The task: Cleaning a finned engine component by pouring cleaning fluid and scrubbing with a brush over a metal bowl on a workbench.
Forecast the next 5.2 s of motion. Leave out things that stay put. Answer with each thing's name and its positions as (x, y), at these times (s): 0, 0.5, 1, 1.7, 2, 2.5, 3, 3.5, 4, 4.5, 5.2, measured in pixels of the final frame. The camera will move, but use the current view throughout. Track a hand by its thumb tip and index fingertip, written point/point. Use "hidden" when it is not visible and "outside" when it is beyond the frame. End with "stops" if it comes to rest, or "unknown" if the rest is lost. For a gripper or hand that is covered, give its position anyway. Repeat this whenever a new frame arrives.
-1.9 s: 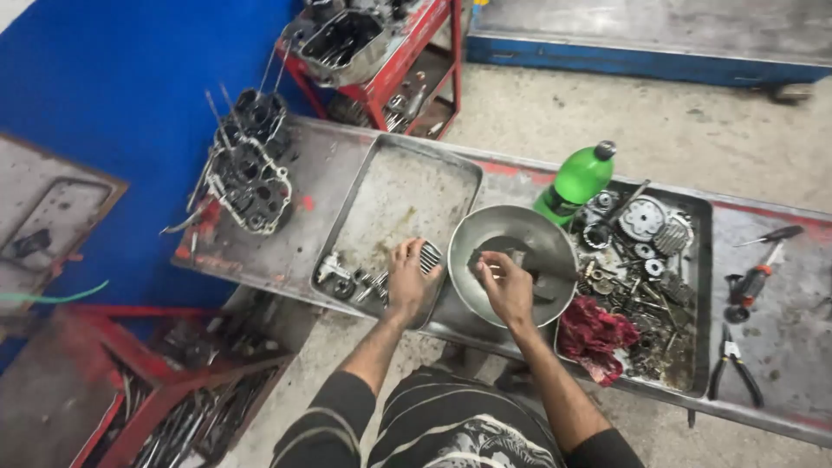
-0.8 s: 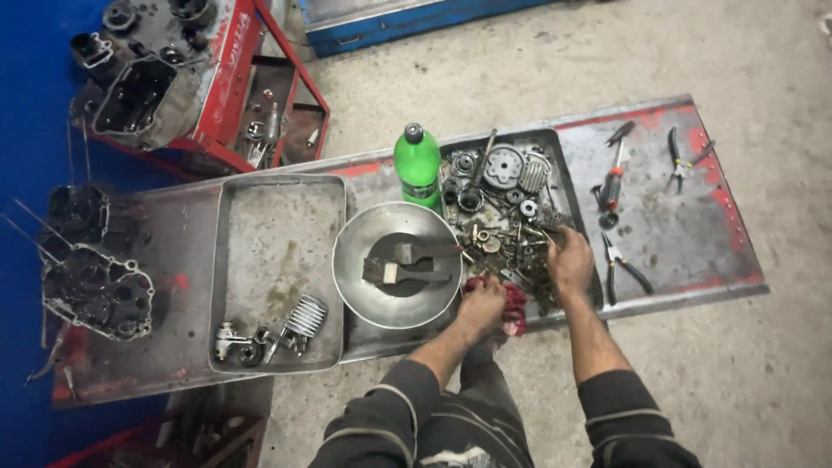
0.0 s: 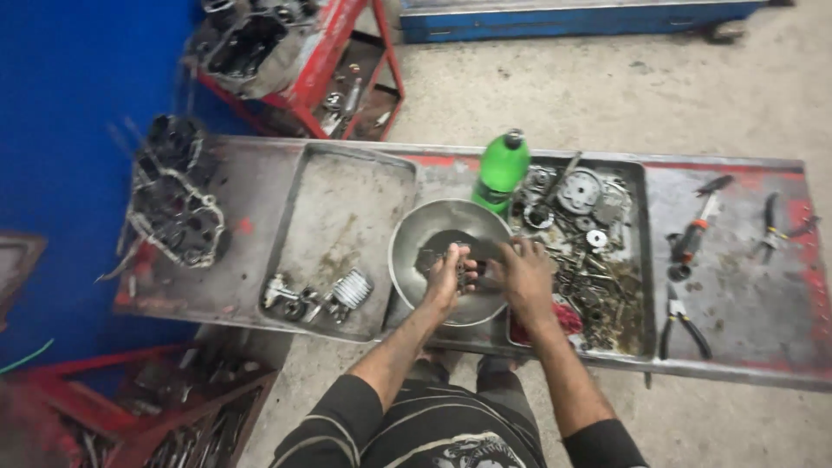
small narrow finned engine component: (462, 269) (423, 270) (427, 263) (446, 253) (448, 252) (433, 262) (441, 249) (441, 250) (442, 249) (437, 247) (425, 248)
dark brush with red-tipped handle: (486, 248) (461, 239) (464, 248) (488, 253) (490, 251) (473, 253) (477, 248) (481, 248) (486, 249) (482, 250) (474, 248)
left hand: (456, 245)/(467, 251) (409, 245)/(441, 254) (422, 240)/(436, 243) (442, 235)/(455, 235) (447, 234)/(451, 238) (420, 238)/(442, 242) (435, 234)/(447, 232) (438, 236)/(450, 232) (442, 232)/(454, 229) (437, 229)/(449, 226) (410, 226)/(432, 226)
right hand: (490, 260)/(497, 246) (445, 242)/(451, 227) (456, 259)/(460, 239) (450, 248)/(459, 241) (450, 248)/(461, 241) (465, 255)/(471, 241) (446, 246)/(458, 237) (447, 248)/(458, 240) (445, 250)/(455, 242) (443, 247)/(455, 238) (468, 255)/(471, 240)

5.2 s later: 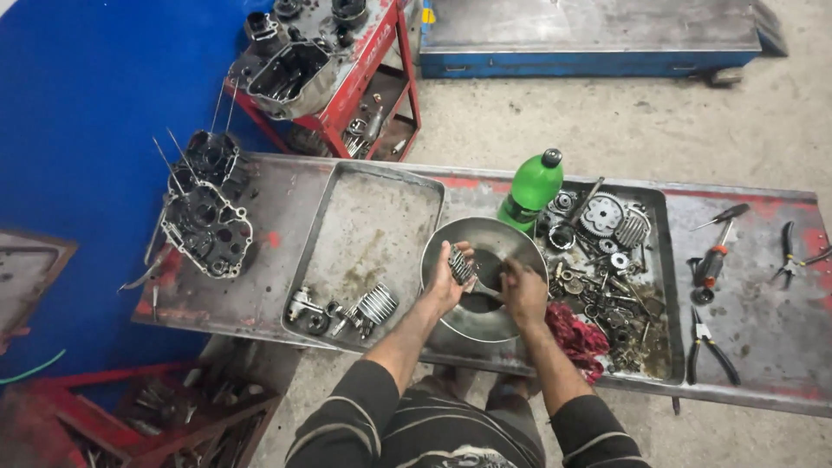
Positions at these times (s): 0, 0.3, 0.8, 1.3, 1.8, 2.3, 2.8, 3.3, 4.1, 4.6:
small narrow finned engine component: (460, 265) (461, 264) (467, 263) (467, 267) (465, 268) (460, 261) (466, 268) (464, 268) (467, 266) (477, 270)
dark brush with red-tipped handle: (504, 269) (510, 267) (510, 272) (508, 276) (514, 264) (510, 278) (512, 273) (510, 264) (522, 269) (514, 273)
left hand: (445, 244)/(466, 245) (453, 244)/(467, 246) (460, 242)/(476, 245) (456, 244)/(473, 246) (450, 244)/(470, 246) (446, 242)/(464, 243) (449, 245)/(468, 246) (450, 236)/(462, 249) (463, 237)/(478, 247) (475, 248)/(485, 256)
right hand: (503, 274)/(506, 260) (488, 258)/(496, 248) (482, 264)/(492, 258) (479, 269)/(490, 262) (497, 256)/(506, 245) (481, 267)/(491, 260) (496, 267)/(507, 261) (485, 259)/(490, 244) (495, 262)/(503, 251) (476, 273)/(485, 263)

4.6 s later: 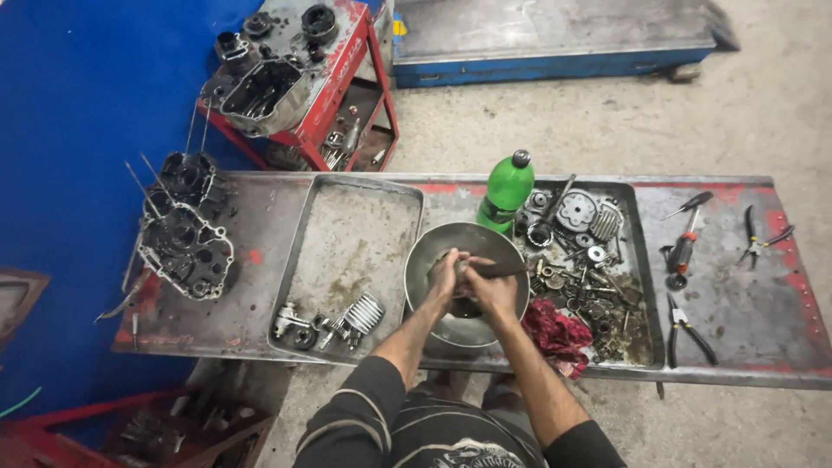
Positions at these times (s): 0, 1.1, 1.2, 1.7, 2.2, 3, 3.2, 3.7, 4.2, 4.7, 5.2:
dark brush with red-tipped handle: (495, 269) (492, 272) (496, 266) (495, 269) (496, 277) (494, 277) (495, 278) (479, 290) (483, 292) (506, 287) (506, 287)
left hand: (457, 248)/(467, 255) (447, 241)/(468, 253) (444, 240)/(462, 258) (456, 240)/(455, 249) (439, 240)/(461, 245) (442, 248)/(460, 251) (447, 244)/(462, 241) (442, 252)/(456, 248) (436, 233)/(452, 231) (457, 257)/(448, 250) (466, 256)/(459, 259)
right hand: (458, 272)/(467, 262) (464, 277)/(467, 261) (482, 271)/(484, 259) (467, 265)/(474, 253) (462, 276)/(472, 263) (480, 281)/(483, 270) (471, 272)/(479, 263) (456, 291)/(455, 274) (464, 289)/(464, 271) (503, 271)/(509, 262) (488, 208)/(483, 205)

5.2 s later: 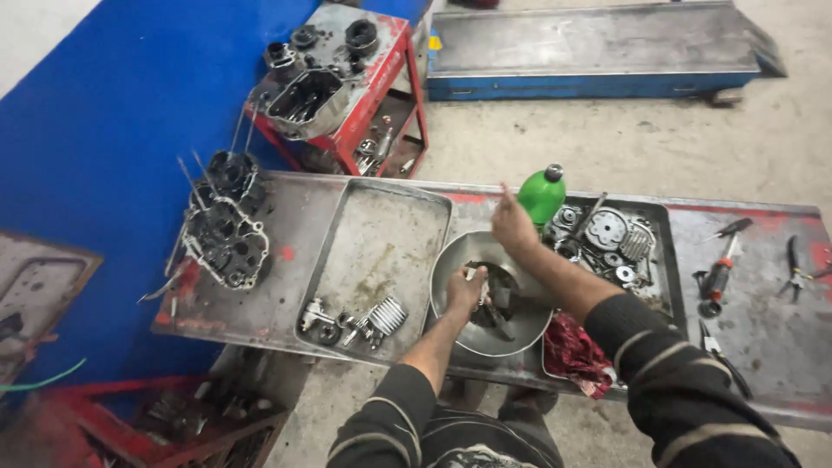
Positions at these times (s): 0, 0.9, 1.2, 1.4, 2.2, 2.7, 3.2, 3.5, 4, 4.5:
green plastic bottle: (539, 199) (587, 219) (597, 243) (605, 239) (608, 236) (619, 233) (630, 240) (632, 252) (634, 261) (640, 260)
left hand: (484, 269)/(477, 272) (474, 266)/(478, 260) (472, 269)/(480, 262) (474, 266)/(480, 257) (478, 264)/(479, 254) (482, 267)/(487, 259) (488, 259)/(480, 259) (493, 274)/(482, 265) (493, 297)/(482, 274) (482, 295)/(482, 260)
right hand: (508, 223)/(503, 221) (548, 243)/(582, 222) (553, 255)/(586, 240) (566, 262)/(597, 247) (573, 258)/(608, 245) (578, 251)/(617, 239) (589, 266)/(627, 258) (589, 272)/(630, 263) (585, 269)/(637, 258) (588, 260)/(637, 248)

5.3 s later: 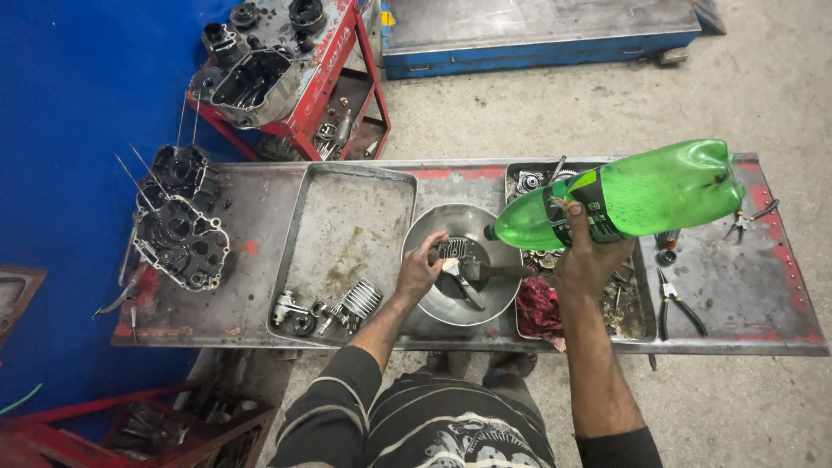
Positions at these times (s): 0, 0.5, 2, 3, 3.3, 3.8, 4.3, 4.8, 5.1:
small narrow finned engine component: (454, 248) (453, 246) (459, 244) (454, 224) (451, 221) (469, 199) (365, 246) (328, 276) (328, 276)
green plastic bottle: (616, 200) (624, 198) (634, 201) (488, 164) (501, 164) (497, 170) stops
left hand: (444, 264)/(445, 233) (450, 264)/(447, 232) (457, 245)/(453, 249) (455, 241)/(448, 213) (452, 241)/(442, 211) (465, 220)/(457, 191) (370, 263)/(352, 248) (502, 255)/(503, 244) (568, 287)/(569, 271)
right hand: (573, 228)/(613, 217) (579, 227)/(619, 217) (597, 217)/(639, 217) (498, 153)/(481, 156) (505, 166)/(488, 165) (522, 217)/(510, 226) (525, 256)/(518, 261) (557, 268)/(552, 272) (597, 248)/(596, 251)

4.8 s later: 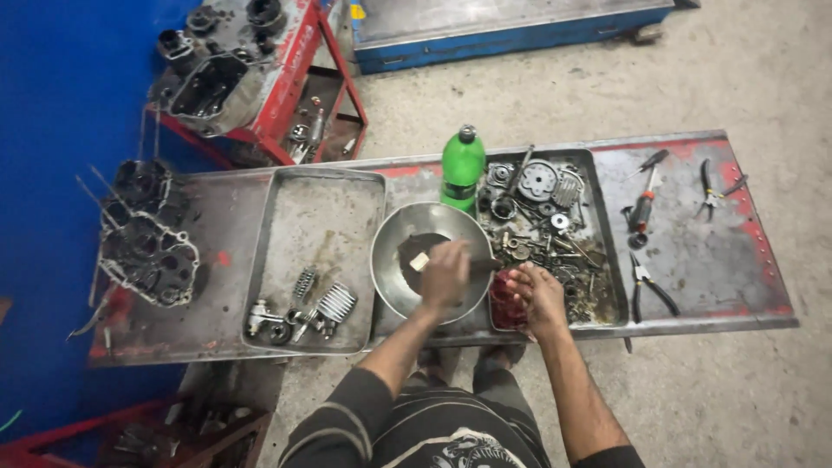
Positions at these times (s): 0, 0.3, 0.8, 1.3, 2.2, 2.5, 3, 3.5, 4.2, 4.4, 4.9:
dark brush with red-tipped handle: (480, 265) (480, 265) (480, 265) (480, 265) (469, 267) (465, 267) (446, 261) stops
small round metal gear: (560, 221) (560, 221) (560, 221) (545, 207) (436, 263) (408, 270) (409, 266) (418, 268) (418, 267) (410, 268) hidden
left hand: (468, 255)/(469, 244) (540, 281)/(541, 264) (542, 294)/(541, 294) (551, 219)/(549, 215) (441, 264)/(431, 256) (415, 274)/(410, 262) (418, 270)/(412, 263) (422, 268)/(420, 262) (415, 267)/(419, 260) (417, 264)/(415, 264) (411, 260)/(399, 241)
right hand: (524, 264)/(520, 268) (564, 240)/(564, 244) (557, 223)/(568, 211) (558, 228)/(566, 218) (445, 278)/(449, 251) (464, 272)/(469, 271) (438, 255)/(435, 245) (422, 264)/(422, 247) (441, 261)/(437, 249) (441, 263)/(436, 251) (441, 259)/(436, 244)

